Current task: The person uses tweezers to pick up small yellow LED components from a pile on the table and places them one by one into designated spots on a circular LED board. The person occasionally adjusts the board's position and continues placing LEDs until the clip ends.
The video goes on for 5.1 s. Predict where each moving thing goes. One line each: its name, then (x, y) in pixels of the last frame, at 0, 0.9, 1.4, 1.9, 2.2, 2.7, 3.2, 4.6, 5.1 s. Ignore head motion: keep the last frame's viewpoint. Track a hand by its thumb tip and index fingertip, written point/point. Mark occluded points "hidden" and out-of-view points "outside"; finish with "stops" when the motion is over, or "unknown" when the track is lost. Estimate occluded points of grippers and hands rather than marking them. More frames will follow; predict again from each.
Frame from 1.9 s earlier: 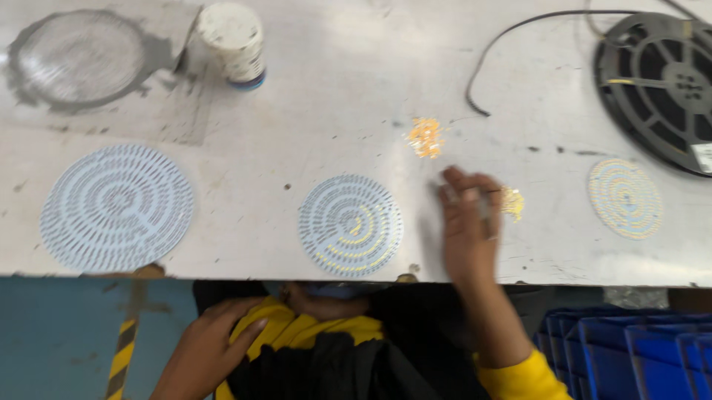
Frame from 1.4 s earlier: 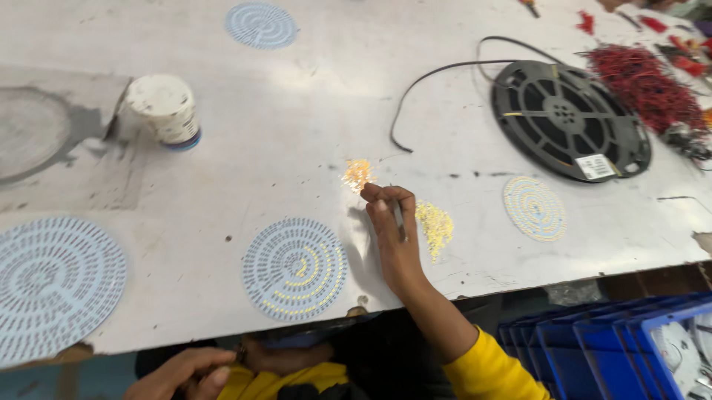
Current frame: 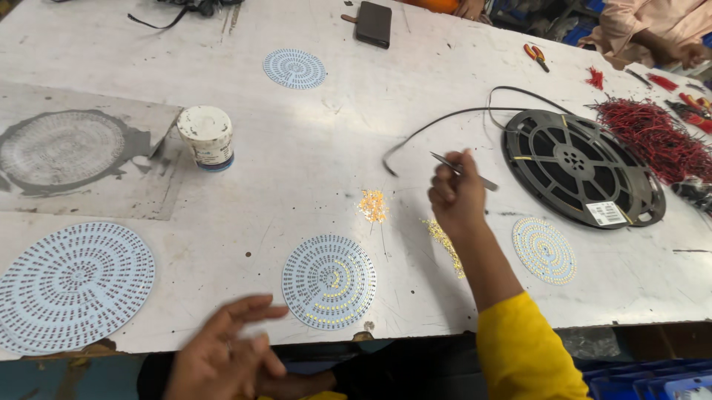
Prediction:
metal tweezers: (464, 171) (420, 165) (457, 195) (435, 230) (481, 280) (465, 284) (453, 278) (472, 284) (473, 302)
black component tape strip: (436, 121) (415, 107) (415, 107) (415, 107) (415, 107) hidden hidden hidden hidden
left hand: (267, 336)/(267, 297) (332, 190)/(338, 194) (342, 213)/(350, 216) (340, 213)/(349, 217) (348, 212)/(350, 216) (325, 182)/(327, 189) (333, 191)/(337, 196) (338, 203)/(344, 203) (323, 199)/(329, 197)
right hand: (469, 149)/(450, 157) (397, 143)/(389, 147) (430, 169)/(417, 172) (427, 216)/(410, 220) (497, 276)/(468, 257) (465, 263)/(445, 250) (448, 267)/(432, 255) (481, 278)/(456, 258) (456, 283)/(462, 283)

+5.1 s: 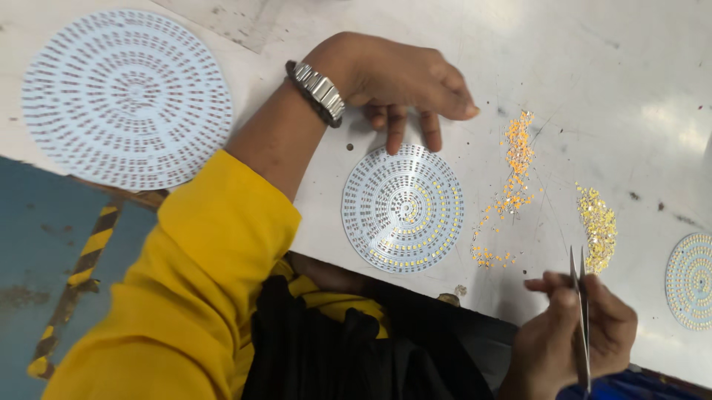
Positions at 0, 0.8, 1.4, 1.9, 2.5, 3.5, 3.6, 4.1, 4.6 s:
metal tweezers: (582, 320) (550, 246) (560, 339) (513, 339) (542, 338) (498, 341) (469, 330) (469, 321) (528, 324)
partly filled circular LED board: (403, 208) (388, 219) (407, 238) (385, 234) (382, 238) (400, 235) (403, 233) (404, 233) (389, 235)
left hand: (472, 118)/(463, 109) (295, 233)/(297, 173) (485, 148)/(479, 107) (485, 137)/(466, 139) (495, 154)/(470, 146) (493, 154)/(477, 152) (496, 153)/(476, 153) (493, 153)/(472, 152) (475, 156)/(464, 150)
right hand: (572, 291)/(576, 290) (556, 252)/(551, 214) (530, 313)/(534, 305) (490, 326)/(496, 318) (524, 317)/(532, 316) (483, 320)/(491, 318) (457, 316)/(467, 314) (444, 297)/(459, 296) (511, 299)/(516, 298)

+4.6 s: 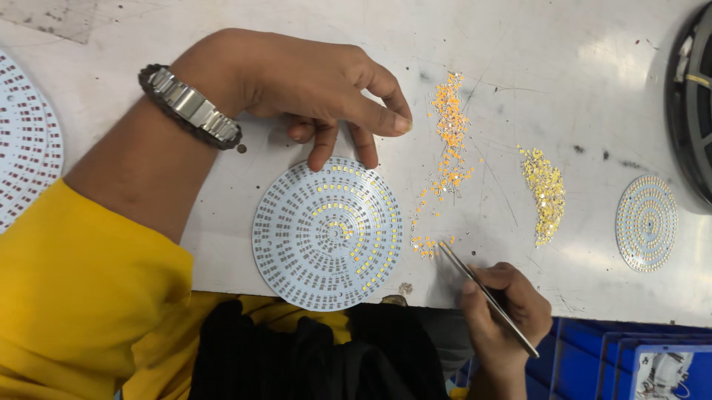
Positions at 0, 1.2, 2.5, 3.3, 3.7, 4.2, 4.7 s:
metal tweezers: (488, 299) (478, 294) (479, 288) (477, 286) (420, 341) (414, 336) (475, 325)
right hand: (469, 276)/(474, 274) (458, 277)/(466, 269) (454, 272)/(463, 265) (456, 270)/(465, 263) (406, 324)/(421, 324) (392, 311)/(405, 315) (495, 347)/(484, 345)

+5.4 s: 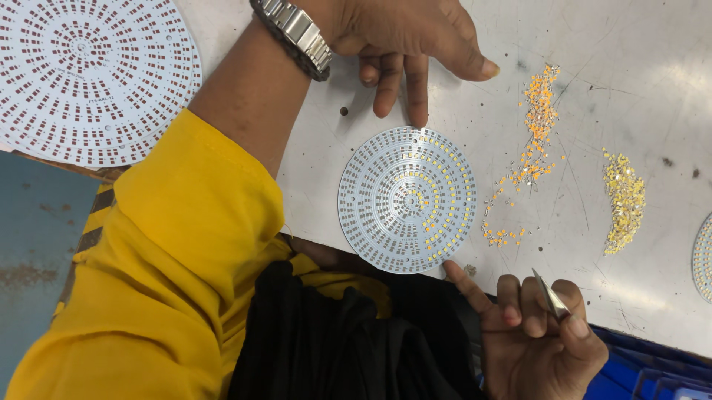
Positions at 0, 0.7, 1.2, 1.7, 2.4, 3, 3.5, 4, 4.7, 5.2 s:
metal tweezers: (554, 299) (558, 272) (562, 272) (578, 304) (544, 297) (526, 295) (522, 292) (525, 292) (524, 291) (478, 314)
partly filled circular LED board: (407, 200) (414, 172) (416, 172) (417, 166) stops
left hand: (481, 72)/(453, 51) (469, 40)/(455, 33) (471, 42)/(455, 38) (483, 40)/(470, 38) (464, 53)/(466, 55) (453, 56)/(456, 40) (451, 53)/(461, 35) (446, 55)/(454, 36) (450, 54)/(459, 37) (467, 55)/(463, 45)
right hand: (576, 322)/(552, 309) (571, 280)/(551, 279) (572, 278)/(554, 280) (568, 281)/(571, 277) (526, 276)/(536, 273) (503, 282)/(517, 277) (496, 281)/(509, 266) (501, 275)/(515, 265) (501, 278)/(512, 270) (458, 287)/(471, 289)

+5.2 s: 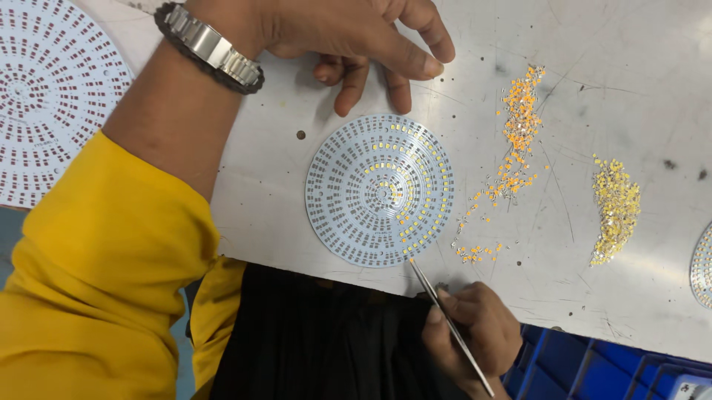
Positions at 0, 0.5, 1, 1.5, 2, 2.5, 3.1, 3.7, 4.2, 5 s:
metal tweezers: (453, 327) (438, 328) (484, 324) (477, 317) (478, 319) (446, 320) (496, 315) (458, 321) (460, 316) (483, 290)
left hand: (430, 71)/(435, 50) (422, 72)/(429, 47) (411, 71)/(427, 41) (409, 72)/(425, 43) (410, 72)/(426, 43) (418, 73)/(427, 44) (408, 81)/(426, 52) (414, 77)/(431, 48) (414, 81)/(430, 53) (409, 87)/(429, 59)
right hand: (435, 299)/(448, 301) (421, 300)/(437, 302) (467, 298)/(482, 302) (458, 294)/(478, 297) (460, 295)/(476, 294) (426, 296)/(442, 296) (475, 292)/(488, 294) (439, 297)/(455, 299) (442, 293)/(457, 292) (465, 270)/(472, 266)

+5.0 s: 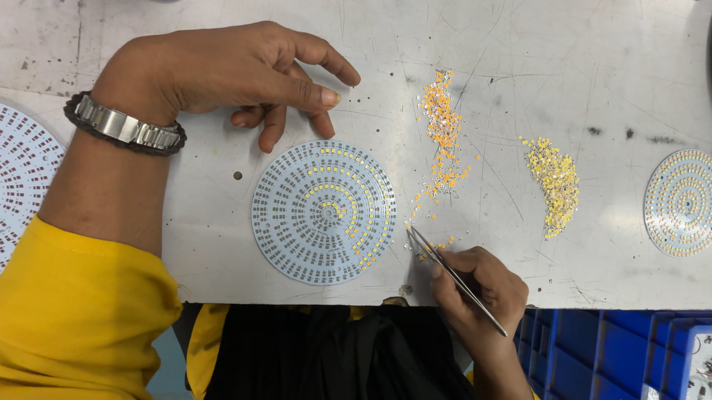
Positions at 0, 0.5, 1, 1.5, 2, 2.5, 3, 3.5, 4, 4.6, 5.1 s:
metal tweezers: (457, 280) (452, 286) (460, 290) (462, 289) (458, 289) (462, 300) (444, 299) (482, 268) (471, 264) (470, 262) (466, 280)
left hand: (331, 109)/(353, 79) (333, 109)/(352, 80) (335, 106)/(354, 80) (337, 105)/(354, 79) (338, 104)/(354, 79) (340, 103)/(351, 75) (340, 103)/(351, 74) (337, 122)/(363, 100) (340, 128)/(368, 102) stops
right hand: (437, 265)/(443, 260) (431, 270)/(440, 263) (436, 271)/(445, 267) (437, 275)/(447, 269) (435, 275)/(445, 267) (437, 285)/(446, 278) (417, 285)/(429, 278) (459, 254)/(463, 247) (448, 249)/(454, 240) (449, 247)/(457, 239) (439, 261)/(445, 256)

